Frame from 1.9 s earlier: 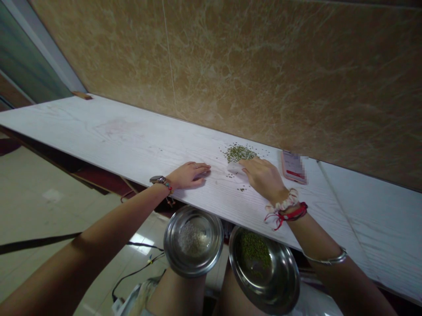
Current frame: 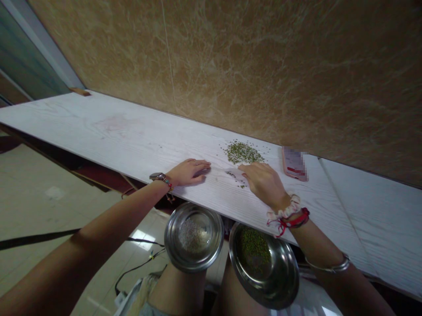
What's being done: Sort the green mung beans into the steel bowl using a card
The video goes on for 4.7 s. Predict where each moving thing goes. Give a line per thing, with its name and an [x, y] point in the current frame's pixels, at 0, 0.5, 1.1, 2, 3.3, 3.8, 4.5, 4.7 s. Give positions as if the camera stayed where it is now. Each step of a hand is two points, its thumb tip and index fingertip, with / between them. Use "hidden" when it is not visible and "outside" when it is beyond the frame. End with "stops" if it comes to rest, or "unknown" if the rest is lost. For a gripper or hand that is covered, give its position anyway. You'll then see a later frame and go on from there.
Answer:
translucent plastic card: [236, 174] [239, 175] [253, 193] [260, 208] [272, 204] [261, 239] [268, 165] [259, 156]
left hand: [204, 177]/[210, 169] [204, 177]/[210, 169] [203, 177]/[211, 171] [213, 187]/[219, 177] [213, 187]/[219, 177] [213, 187]/[218, 177] [212, 180]/[215, 167] [206, 169]/[207, 160]
right hand: [246, 172]/[236, 171] [251, 176]/[242, 176] [269, 191]/[259, 194] [277, 204]/[263, 202] [286, 209]/[278, 206] [293, 249]/[271, 244] [279, 167]/[272, 163] [269, 157]/[263, 154]

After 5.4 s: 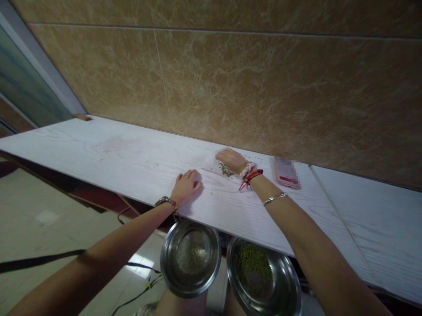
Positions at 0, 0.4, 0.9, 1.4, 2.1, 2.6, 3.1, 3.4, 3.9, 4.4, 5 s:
translucent plastic card: [217, 164] [225, 163] [238, 173] [244, 170] [252, 190] [264, 194] [269, 209] [271, 208] [264, 205] [265, 213] [258, 207]
pile of green mung beans mixed with rice: [228, 169] [232, 169] [233, 163] [235, 164] [240, 166] stops
left hand: [198, 182]/[200, 174] [198, 183]/[200, 175] [198, 182]/[199, 176] [197, 182]/[199, 176] [198, 183]/[199, 178] [198, 183]/[199, 177] [198, 183]/[199, 178] [204, 181]/[204, 177] [205, 182]/[207, 178] stops
right hand: [220, 159]/[214, 162] [233, 163]/[224, 166] [254, 173]/[243, 178] [265, 171]/[253, 172] [264, 200]/[254, 199] [281, 210]/[267, 205] [286, 225]/[272, 219] [287, 220]/[273, 212] [282, 218]/[266, 210] [284, 228]/[267, 219] [278, 220]/[263, 213]

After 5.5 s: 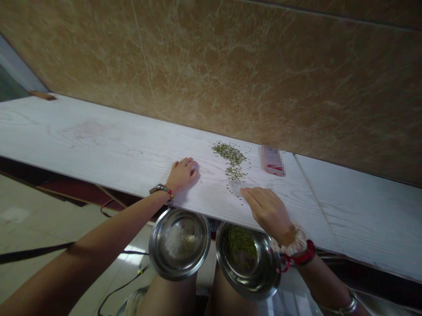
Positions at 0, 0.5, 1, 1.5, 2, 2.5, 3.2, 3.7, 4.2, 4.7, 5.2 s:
translucent plastic card: [238, 189] [237, 187] [242, 190] [243, 198] [244, 198] [246, 203] [245, 202] [245, 196] [242, 188] [238, 190] [242, 199]
right hand: [251, 197]/[240, 193] [252, 196]/[241, 191] [257, 200]/[245, 194] [259, 210]/[245, 204] [260, 211]/[246, 202] [263, 218]/[247, 209] [262, 214]/[247, 208] [262, 205]/[249, 200] [256, 193]/[245, 189] [254, 198]/[242, 193] [259, 209]/[244, 204]

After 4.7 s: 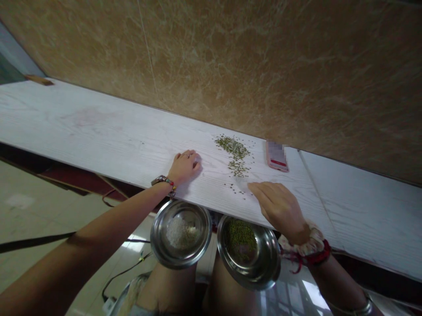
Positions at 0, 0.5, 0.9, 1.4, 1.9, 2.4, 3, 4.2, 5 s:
translucent plastic card: [243, 184] [246, 194] [250, 193] [249, 190] [242, 192] [237, 194] [268, 196] [265, 190] [251, 185]
left hand: [197, 164]/[199, 159] [197, 164]/[199, 159] [197, 164]/[199, 159] [197, 164]/[199, 159] [197, 164]/[199, 159] [204, 177]/[210, 173] [210, 188]/[217, 182] [209, 185]/[215, 177] [209, 182]/[215, 174]
right hand: [259, 193]/[246, 187] [264, 204]/[248, 198] [267, 203]/[255, 197] [267, 198]/[252, 191] [260, 199]/[246, 197] [258, 201]/[243, 202] [290, 204]/[274, 196] [282, 199]/[270, 189] [268, 190]/[255, 184]

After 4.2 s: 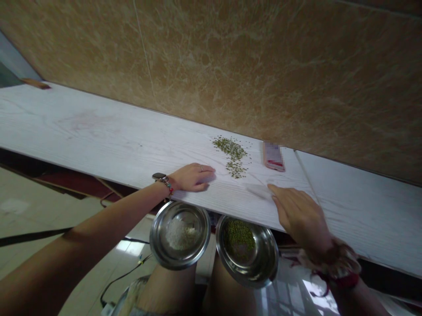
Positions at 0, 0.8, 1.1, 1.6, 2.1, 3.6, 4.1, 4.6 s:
translucent plastic card: [260, 190] [248, 185] [254, 192] [247, 185] [256, 200] [257, 208] [259, 213] [264, 215]
right hand: [277, 198]/[265, 188] [264, 189]/[251, 184] [273, 199]/[256, 191] [264, 190]/[250, 185] [277, 208]/[259, 199] [279, 224]/[264, 215] [282, 232]/[264, 218] [288, 234]/[268, 222]

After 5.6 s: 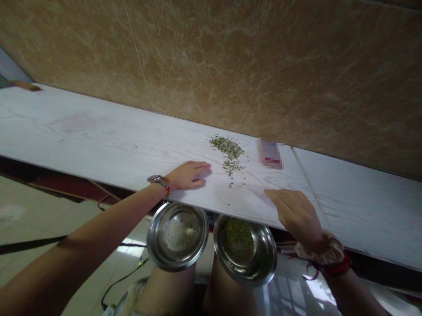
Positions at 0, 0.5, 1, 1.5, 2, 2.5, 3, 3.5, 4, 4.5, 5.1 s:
translucent plastic card: [258, 191] [259, 196] [263, 203] [254, 192] [252, 190] [257, 196] [256, 201] [256, 216] [252, 200] [252, 187] [241, 193]
right hand: [279, 199]/[262, 191] [280, 204]/[264, 197] [288, 214]/[268, 205] [277, 200]/[260, 192] [274, 196]/[258, 190] [280, 204]/[261, 193] [281, 210]/[263, 202] [280, 232]/[260, 220] [274, 211]/[255, 198] [270, 194]/[254, 185] [259, 200]/[246, 194]

